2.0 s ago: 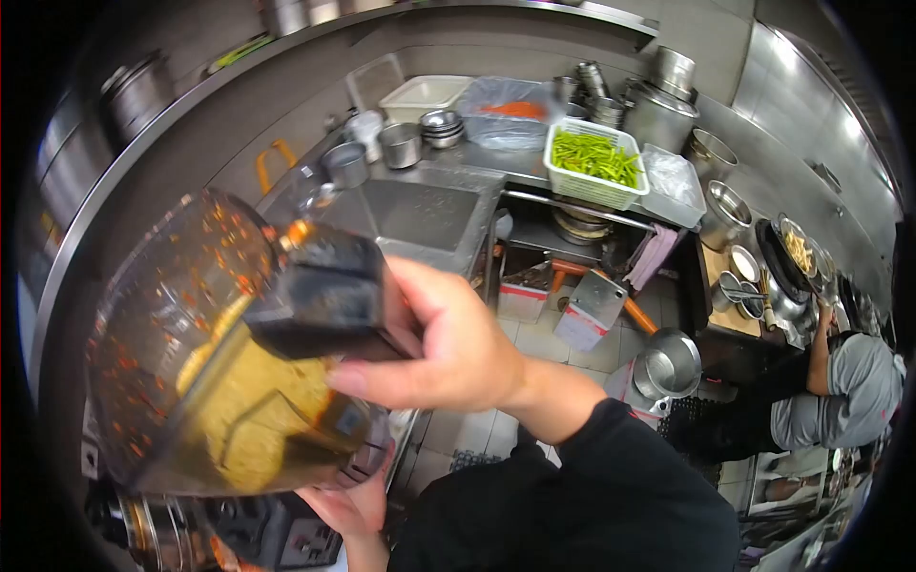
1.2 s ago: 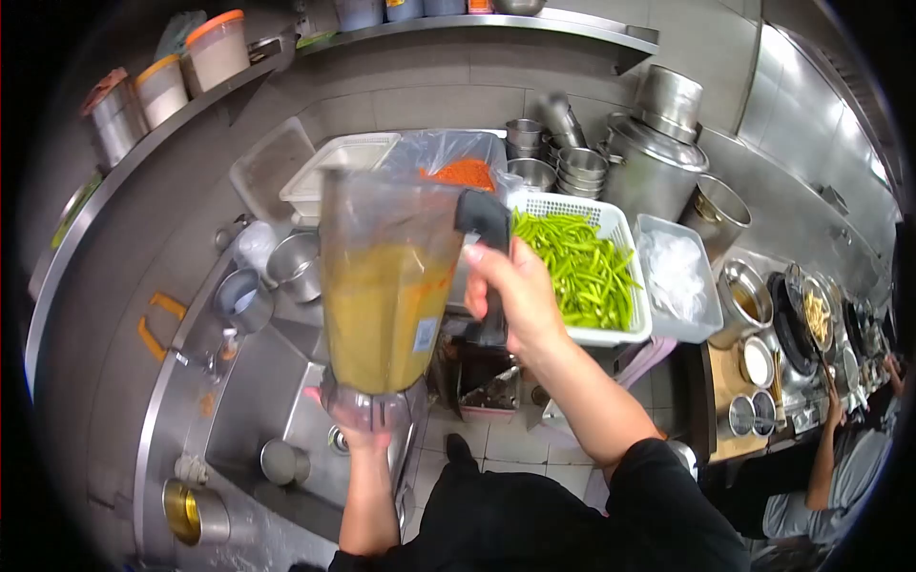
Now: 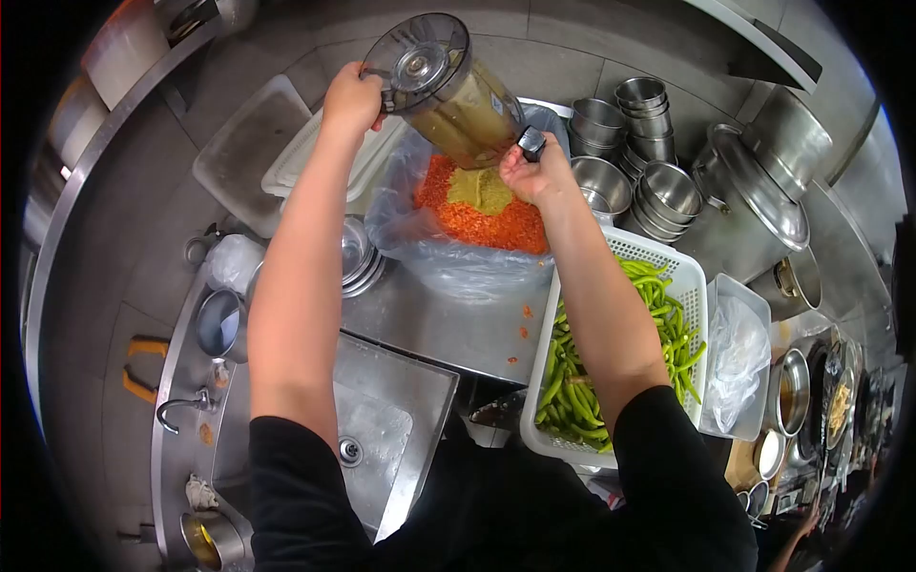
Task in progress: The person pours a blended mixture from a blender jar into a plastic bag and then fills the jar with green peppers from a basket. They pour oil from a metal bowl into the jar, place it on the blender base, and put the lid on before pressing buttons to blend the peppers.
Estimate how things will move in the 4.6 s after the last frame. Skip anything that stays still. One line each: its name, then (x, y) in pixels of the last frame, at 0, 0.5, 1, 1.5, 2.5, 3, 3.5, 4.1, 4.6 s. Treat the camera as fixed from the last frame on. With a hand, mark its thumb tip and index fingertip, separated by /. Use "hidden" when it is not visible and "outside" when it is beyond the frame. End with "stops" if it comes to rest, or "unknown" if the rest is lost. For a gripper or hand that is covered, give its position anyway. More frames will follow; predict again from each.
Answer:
clear blender jar with black handle: (451, 97) (460, 90) (461, 90) (460, 91) (457, 96) (457, 97) (460, 87) (463, 92) (461, 71)
left hand: (376, 75)/(379, 66) (394, 59)/(389, 49) (395, 60)/(391, 47) (394, 61)/(390, 49) (392, 63)/(387, 52) (392, 65)/(386, 54) (390, 56)/(387, 43) (387, 68)/(383, 56) (367, 53)/(362, 39)
right hand: (536, 126)/(519, 137) (539, 128)/(522, 138) (538, 132)/(522, 143) (537, 133)/(522, 144) (541, 138)/(520, 147) (540, 138)/(518, 149) (542, 131)/(526, 142) (542, 146)/(533, 154) (545, 115)/(532, 125)

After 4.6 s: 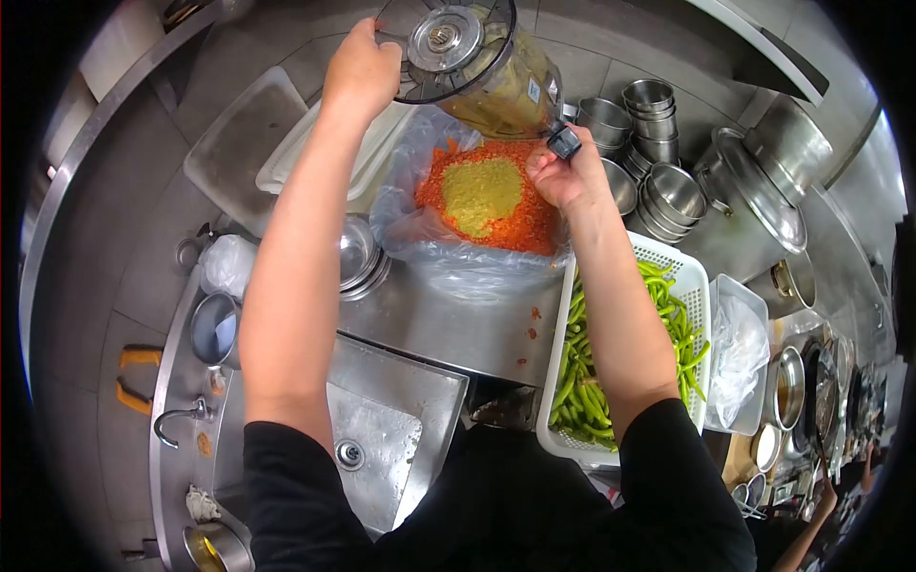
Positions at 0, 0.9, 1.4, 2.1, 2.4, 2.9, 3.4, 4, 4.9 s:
clear blender jar with black handle: (482, 69) (461, 130) (469, 209) (490, 294) stops
handful of green peppers: hidden hidden hidden hidden hidden hidden (636, 275) (675, 241) (528, 223)
left hand: (388, 44)/(380, 28) (378, 144)/(373, 121) (388, 290)/(377, 262) (481, 349)/(452, 311) (454, 356)/(436, 336) (426, 358)/(416, 347) (399, 361)/(391, 349) (402, 329)/(392, 316) (318, 353)/(311, 343)
right hand: (567, 118)/(553, 128) (544, 151)/(537, 160) (570, 207)/(575, 184) (581, 368)/(587, 332) (649, 261)/(655, 259) (618, 296)/(629, 268) (622, 286)/(627, 258) (680, 263)/(693, 221) (482, 277)/(459, 260)

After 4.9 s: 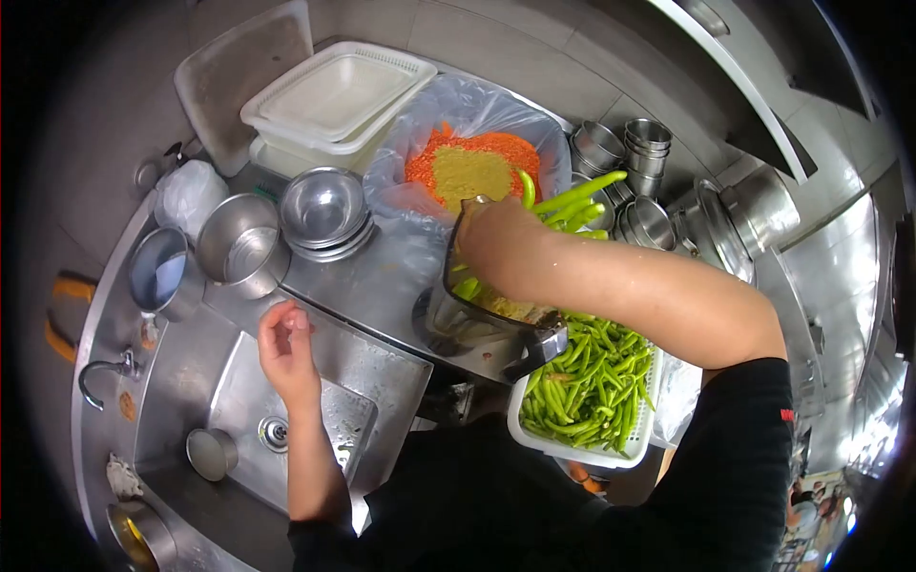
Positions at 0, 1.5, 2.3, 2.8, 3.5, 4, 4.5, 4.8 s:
handful of green peppers: (551, 217) (512, 292) (512, 292) hidden hidden hidden hidden hidden
handful of green peppers: hidden (569, 299) (662, 262) (488, 280) (497, 288) stops
left hand: (298, 312)/(289, 299) (563, 412)/(562, 405) (530, 358)/(535, 348) (400, 230)/(394, 196) (574, 419)/(574, 413) (574, 408)/(569, 402) stops
right hand: (505, 258)/(481, 236) (579, 312)/(559, 285) (661, 276)/(656, 252) (528, 288)/(512, 240) (566, 360)/(585, 315) (578, 356)/(586, 319) (590, 359)/(601, 319) (601, 357)/(607, 317)

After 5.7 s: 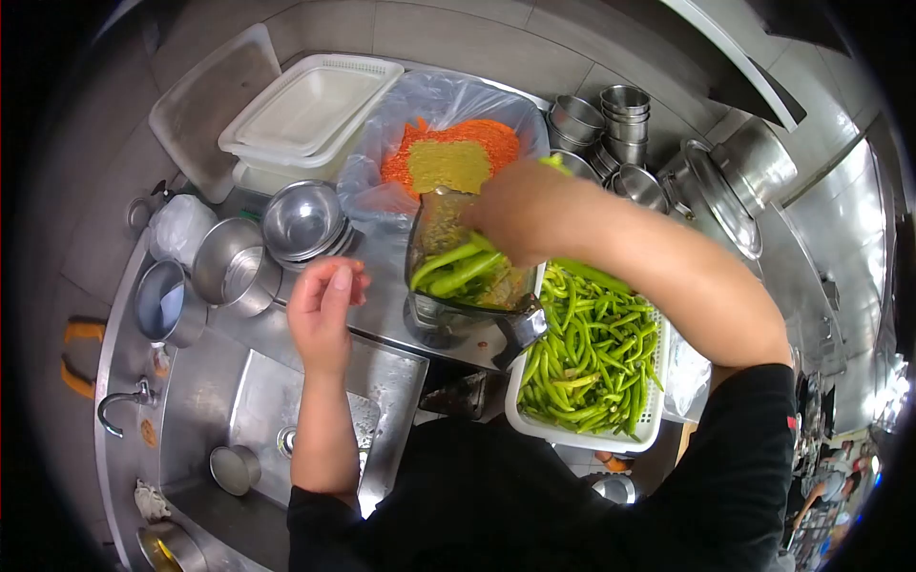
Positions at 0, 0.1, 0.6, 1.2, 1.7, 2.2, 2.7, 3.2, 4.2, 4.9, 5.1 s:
handful of green peppers: (522, 243) (497, 256) (477, 264) (477, 264) (477, 264) (477, 264) (477, 264) hidden hidden hidden hidden
handful of green peppers: hidden hidden hidden hidden (620, 295) (626, 282) (661, 255) (449, 229) (477, 251) stops
single green pepper: hidden hidden hidden hidden hidden hidden (674, 315) (539, 312) hidden (481, 350) (475, 344)
left hand: (338, 266)/(351, 263) (321, 282)/(332, 274) (376, 285)/(368, 254) (494, 262)/(485, 248) (446, 299)/(437, 244) (305, 372)/(291, 337) (363, 317)/(357, 286) (398, 268)/(360, 203) (490, 254)/(479, 184) (468, 410)/(447, 391) (476, 373)/(455, 368)
right hand: (528, 246)/(490, 226) (502, 262)/(473, 243) (524, 241)/(518, 204) (609, 319)/(628, 277) (609, 303)/(623, 272) (624, 303)/(622, 266) (662, 277)/(665, 228) (503, 245)/(464, 194) (578, 242)/(574, 229) (572, 331)/(568, 305) (578, 339)/(574, 315)

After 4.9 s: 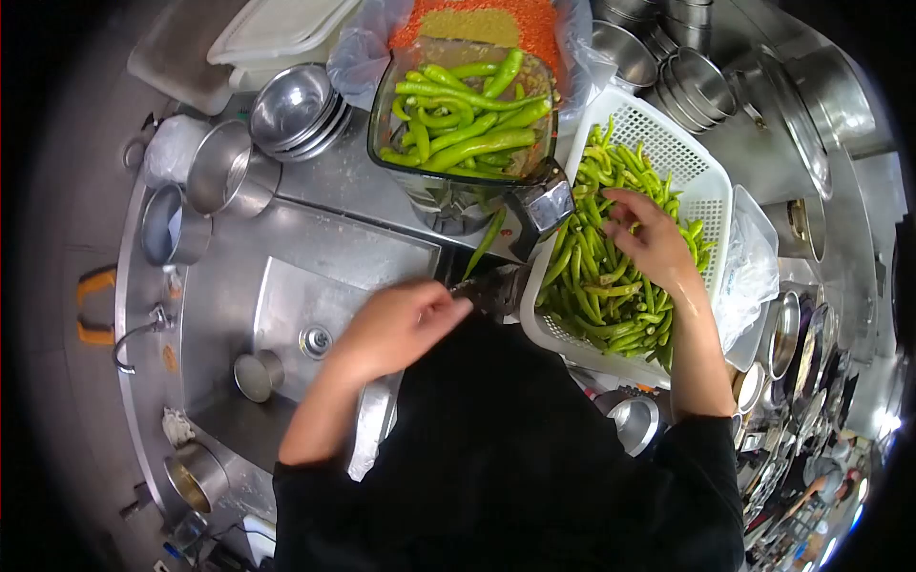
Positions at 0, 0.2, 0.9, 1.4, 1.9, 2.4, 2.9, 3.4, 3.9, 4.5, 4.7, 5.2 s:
clear blender jar with black handle: (462, 139) (462, 139) (462, 139) (462, 139) (462, 139) (462, 139) (462, 139) (462, 139) (462, 139) (462, 139) (467, 131) (326, 296)
single green pepper: (485, 240) (494, 232) (326, 272) (444, 105) hidden hidden hidden hidden hidden hidden hidden hidden
handful of green peppers: hidden hidden hidden (632, 255) (673, 230) (496, 57) (470, 90) (496, 120) (470, 103) (470, 103) (499, 102) (291, 278)
left hand: (460, 318)/(442, 291) (493, 267)/(468, 260) (309, 333)/(299, 319) (396, 122)/(416, 100) (474, 149)/(489, 130) (386, 65)/(385, 64) (420, 68)/(406, 8) (491, 108)/(505, 73) (384, 89)/(373, 69) (430, 128)/(412, 61) (523, 158)/(533, 61) (414, 470)/(256, 327)
right hand: (610, 226)/(609, 192) (617, 238)/(615, 205) (574, 278)/(596, 207) (613, 276)/(644, 215) (657, 247)/(680, 172) (558, 109)/(486, 16) (562, 66)/outside (591, 134)/(581, 104) (529, 63)/(508, 48) (538, 248)/(587, 188) (518, 206)/(550, 170) (491, 293)/(510, 245)

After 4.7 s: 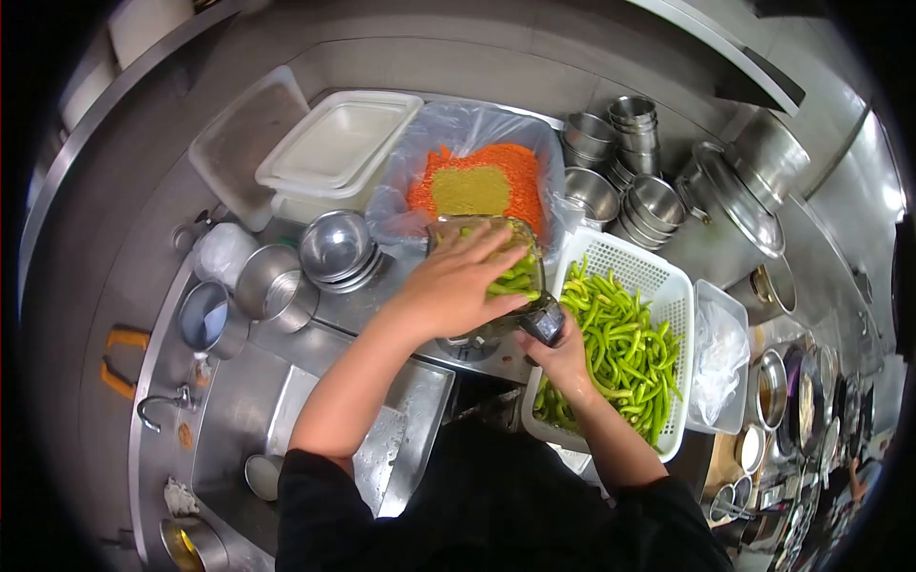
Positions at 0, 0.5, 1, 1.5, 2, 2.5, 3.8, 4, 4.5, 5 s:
clear blender jar with black handle: (481, 283) (405, 381) outside outside stops
handful of green peppers: (501, 265) (401, 360) outside outside outside stops
left hand: (517, 300)/(521, 238) (473, 453)/(407, 369) unknown
right hand: (516, 332)/(536, 306) (503, 383)/(513, 353) outside outside (199, 562)/(192, 544) (171, 521)/(174, 514) unknown

